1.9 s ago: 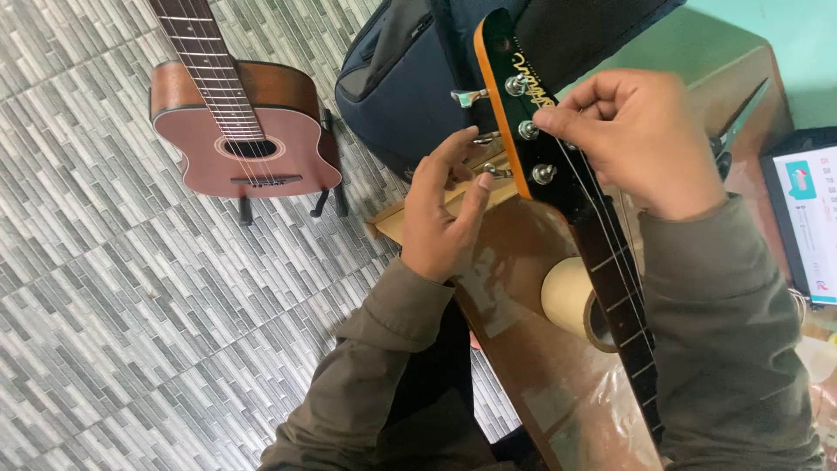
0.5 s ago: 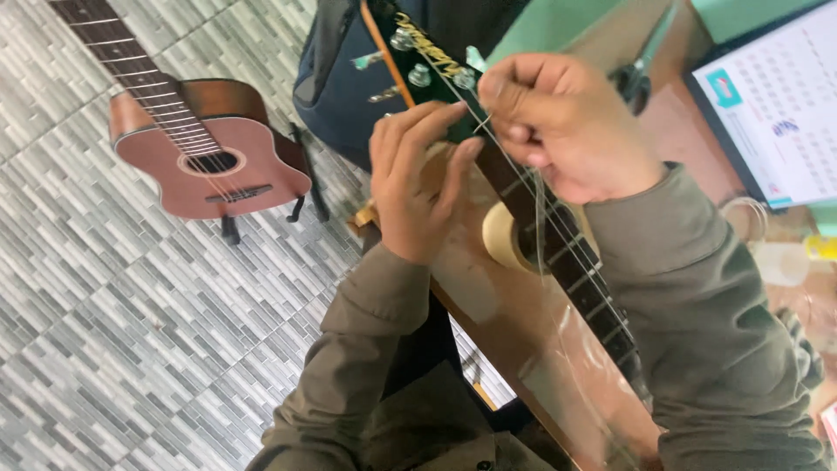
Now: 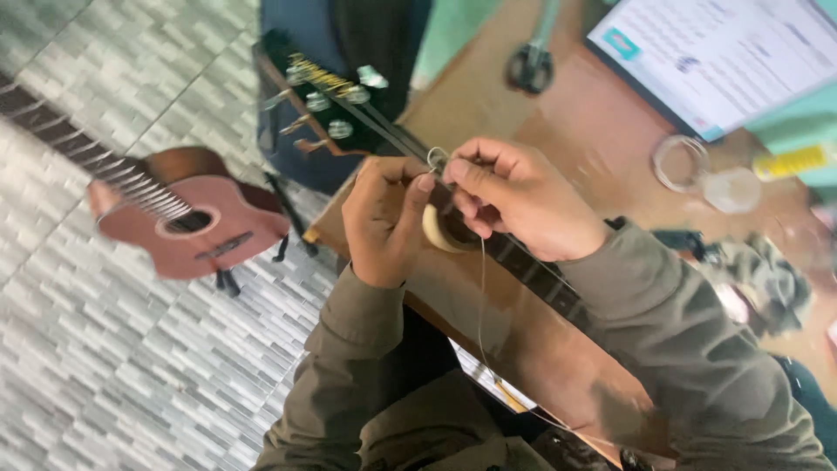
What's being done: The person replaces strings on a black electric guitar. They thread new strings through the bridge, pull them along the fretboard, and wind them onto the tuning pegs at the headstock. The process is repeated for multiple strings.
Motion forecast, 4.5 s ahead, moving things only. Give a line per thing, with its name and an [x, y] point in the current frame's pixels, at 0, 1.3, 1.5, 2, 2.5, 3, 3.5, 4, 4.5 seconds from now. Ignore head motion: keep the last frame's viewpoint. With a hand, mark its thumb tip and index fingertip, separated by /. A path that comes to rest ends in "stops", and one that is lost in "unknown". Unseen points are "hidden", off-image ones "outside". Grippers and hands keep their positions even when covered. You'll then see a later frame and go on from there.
long silver bass string: [483, 294] [652, 374] [633, 412] outside outside [687, 445] [713, 405] [730, 396] [720, 387]
left hand: [424, 173]/[427, 174] [593, 183]/[582, 179] [547, 140]/[564, 121] outside/[764, 403] outside/[753, 464] [721, 428]/[624, 453] outside outside outside
right hand: [454, 163]/[445, 183] [666, 461]/[635, 425] outside/[654, 464] [783, 458]/[769, 441] outside outside outside outside outside

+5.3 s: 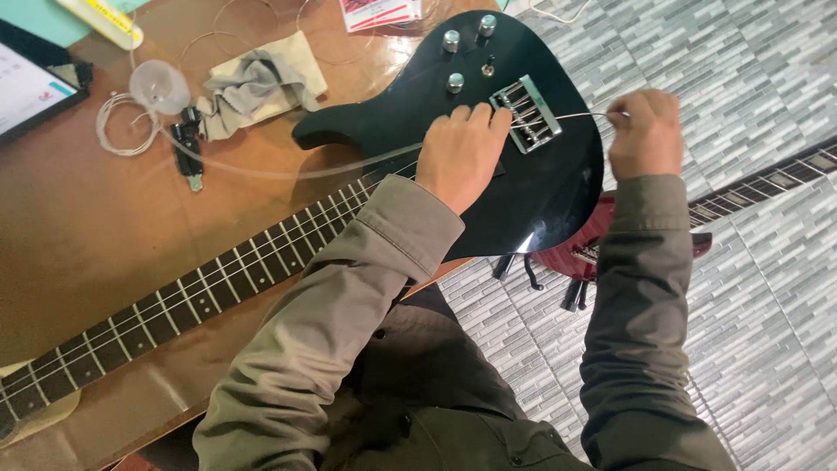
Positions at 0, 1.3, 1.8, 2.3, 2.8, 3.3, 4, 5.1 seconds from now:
long silver bass string: [353, 166] [366, 129] [364, 131] [358, 141] [356, 125] [357, 122] [356, 121] [216, 121]
coiled silver string: [127, 124] [127, 124] [132, 113] [110, 120] [133, 119] [143, 107] [164, 109] [204, 128]
left hand: [493, 138]/[499, 116] [73, 60]/[94, 99] [56, 74]/[59, 78] [43, 94]/[72, 122] [85, 111]/[90, 114] [79, 107]/[97, 102] [95, 139]/[105, 114] [105, 147]/[108, 124]
right hand: [619, 109]/[615, 119] [619, 133]/[610, 130] [616, 135]/[609, 131] [618, 136]/[609, 129] [618, 135]/[610, 131] [618, 134]/[611, 129] [617, 134]/[609, 130] [189, 104]/[168, 79]

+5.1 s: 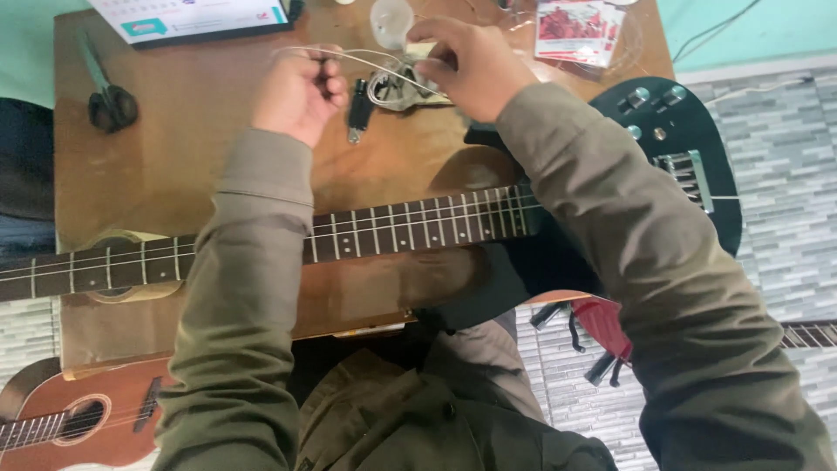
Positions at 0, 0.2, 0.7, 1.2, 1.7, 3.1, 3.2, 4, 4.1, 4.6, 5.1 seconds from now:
long silver bass string: [425, 86] [410, 82] [403, 230] [398, 236] [368, 290] [396, 292] [395, 288] [457, 164] [445, 187] [363, 267] [415, 273]
coiled silver string: [390, 88] [369, 95] [373, 100] [334, 102] [329, 102] [322, 73] [312, 71] [264, 55] [278, 65] [282, 63] [285, 62]
left hand: [323, 73]/[335, 55] [325, 89]/[337, 67] [357, 84]/[352, 84] [304, 90]/[323, 104] [334, 99]/[313, 106] [341, 111]/[339, 103] [342, 104]/[338, 104] [284, 89]/[293, 85] [285, 84]/[292, 76] [299, 46]/[304, 56] [296, 72]/[332, 112]
right hand: [420, 64]/[413, 37] [387, 59]/[392, 68] [393, 87]/[379, 81] [350, 92]/[335, 73] [342, 83]/[342, 75] [383, 105]/[365, 109] [362, 110]/[368, 105] [365, 118]/[369, 120] [362, 93]/[370, 96] [390, 91]/[398, 90] [545, 150]/[536, 115]

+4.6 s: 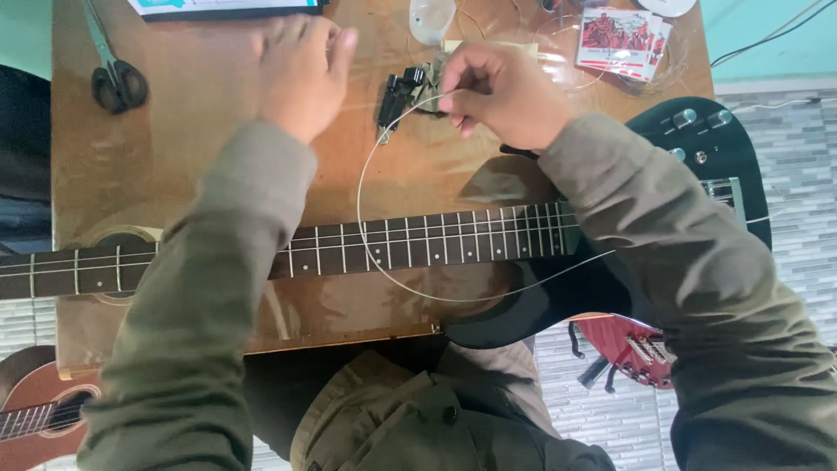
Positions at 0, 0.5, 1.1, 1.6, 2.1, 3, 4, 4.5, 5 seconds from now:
long silver bass string: [399, 285] [473, 309] [524, 310] [566, 296] [647, 243] [734, 224] [751, 237] [748, 229] [753, 205]
left hand: [342, 42]/[342, 51] [369, 88]/[399, 131] [347, 144]/[375, 87] [498, 156]/[536, 174] [663, 174]/[663, 180] [731, 233]/[720, 228] [730, 236]/[715, 236] [729, 271]/[723, 256] [716, 234]/[713, 230]
right hand: [441, 101]/[451, 102] [619, 187]/[613, 149] [749, 249]/[743, 230] [761, 229]/[745, 203] [768, 238]/[751, 205] [830, 228]/[813, 207] [729, 231]/[734, 232] [731, 213]/[725, 216] [798, 210]/[779, 201]

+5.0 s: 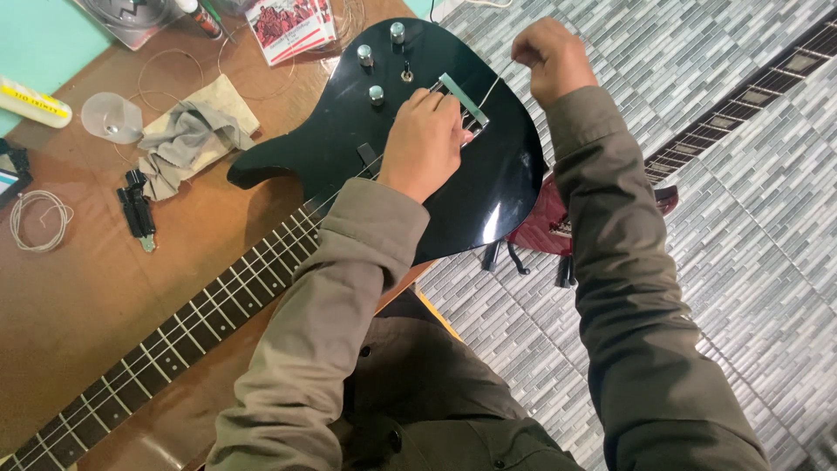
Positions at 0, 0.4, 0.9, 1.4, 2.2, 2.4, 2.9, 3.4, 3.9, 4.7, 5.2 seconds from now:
long silver bass string: [504, 73] [524, 67] [518, 42] [525, 47] [538, 51] [538, 40] [468, 34] [269, 16] [178, 255] [222, 404] [207, 425]
left hand: [466, 129]/[453, 131] [468, 126]/[459, 129] [479, 115]/[479, 110] [457, 112]/[465, 112] [460, 107]/[467, 104] [460, 105]/[463, 110] [467, 110]/[462, 117] [441, 91]/[443, 69] outside [219, 438]/[285, 408] outside
right hand: [539, 52]/[515, 58] [516, 62]/[538, 63] [518, 24]/[539, 48] [520, 40]/[542, 56] [534, 43]/[551, 63] [525, 29]/[542, 50] unknown

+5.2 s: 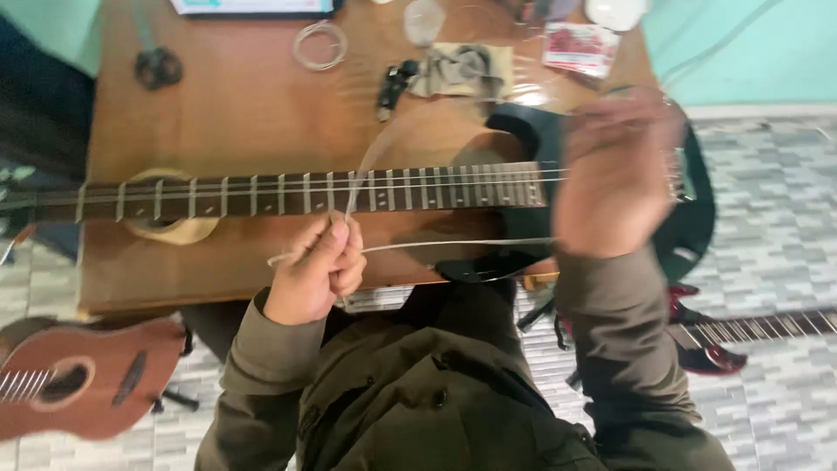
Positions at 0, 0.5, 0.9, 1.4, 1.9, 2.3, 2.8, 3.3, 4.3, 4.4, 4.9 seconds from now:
long silver bass string: [438, 243] [363, 175] [338, 196] [343, 205] [327, 164] [339, 208] [329, 158] [316, 178] [328, 191] [335, 204] [316, 197]
left hand: [345, 229]/[359, 252] [275, 284]/[294, 290] [300, 266]/[276, 242] [332, 211]/[312, 208] [266, 202]/[271, 233] [329, 174]/[325, 203] [281, 188]/[308, 215] [340, 217]/[324, 190] [336, 233]/[334, 250] [321, 230]/[331, 259] [272, 208]/[290, 215]
right hand: [654, 133]/[622, 122] [395, 282]/[377, 253] [371, 261]/[358, 239] [364, 204]/[355, 196] [386, 171]/[370, 160] [365, 226]/[358, 213] [379, 131]/[368, 124] [354, 225]/[345, 211] [351, 216]/[360, 203] [350, 215]/[336, 178] [349, 182]/[317, 186]

